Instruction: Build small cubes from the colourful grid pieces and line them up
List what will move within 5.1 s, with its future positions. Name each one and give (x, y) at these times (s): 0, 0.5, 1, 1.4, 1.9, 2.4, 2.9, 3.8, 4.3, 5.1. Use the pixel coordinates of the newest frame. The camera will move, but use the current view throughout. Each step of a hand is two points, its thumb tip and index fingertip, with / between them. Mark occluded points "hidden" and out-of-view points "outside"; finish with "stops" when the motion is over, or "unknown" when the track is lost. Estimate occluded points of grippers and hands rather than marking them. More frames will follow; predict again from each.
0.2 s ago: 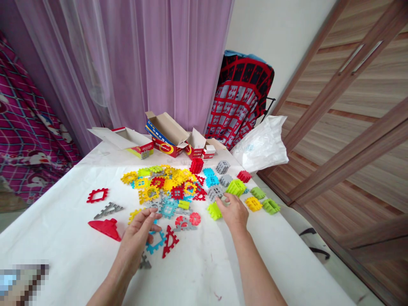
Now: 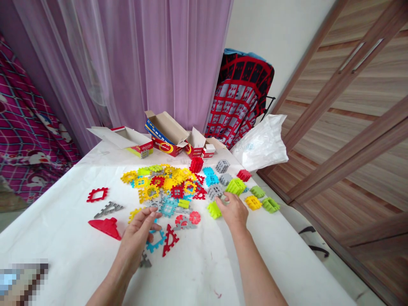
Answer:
grey square grid piece: hidden hidden (155, 170) (155, 170) (153, 170) (162, 214) (168, 223) (165, 226) (210, 194) (220, 191)
left hand: (159, 211)/(156, 210) (158, 211)/(156, 210) (139, 206)/(139, 207) (129, 205)/(130, 205) (130, 205)/(132, 205) (159, 212)/(160, 217) (166, 216)/(161, 217) (163, 213)/(161, 220) (162, 212)/(163, 213) (160, 212)/(162, 213)
right hand: (219, 198)/(223, 195) (218, 198)/(223, 196) (201, 198)/(197, 195) (162, 180)/(160, 176) (158, 172)/(158, 175) (166, 207)/(164, 210) (177, 223)/(177, 213) (174, 225)/(177, 211) (207, 199)/(212, 190) (219, 196)/(222, 191)

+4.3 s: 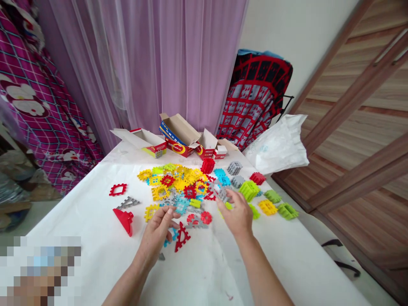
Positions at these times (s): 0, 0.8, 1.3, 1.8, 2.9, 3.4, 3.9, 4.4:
grey square grid piece: (222, 195) (232, 192) (231, 191) (227, 192) stops
light blue square grid piece: (181, 205) (181, 205) (181, 205) (181, 205) (181, 205) (181, 201) (178, 216) (180, 212)
left hand: (176, 208)/(176, 210) (175, 207)/(175, 209) (174, 207)/(175, 209) (174, 207)/(174, 209) (144, 197)/(147, 199) (148, 199)/(151, 200) (175, 211)/(175, 212) (177, 212)/(172, 218)
right hand: (219, 199)/(224, 191) (231, 197)/(234, 192) (231, 197)/(235, 192) (231, 197)/(235, 192) (186, 214)/(185, 211) (188, 204)/(187, 209) (187, 207)/(181, 207) (189, 208)/(186, 203)

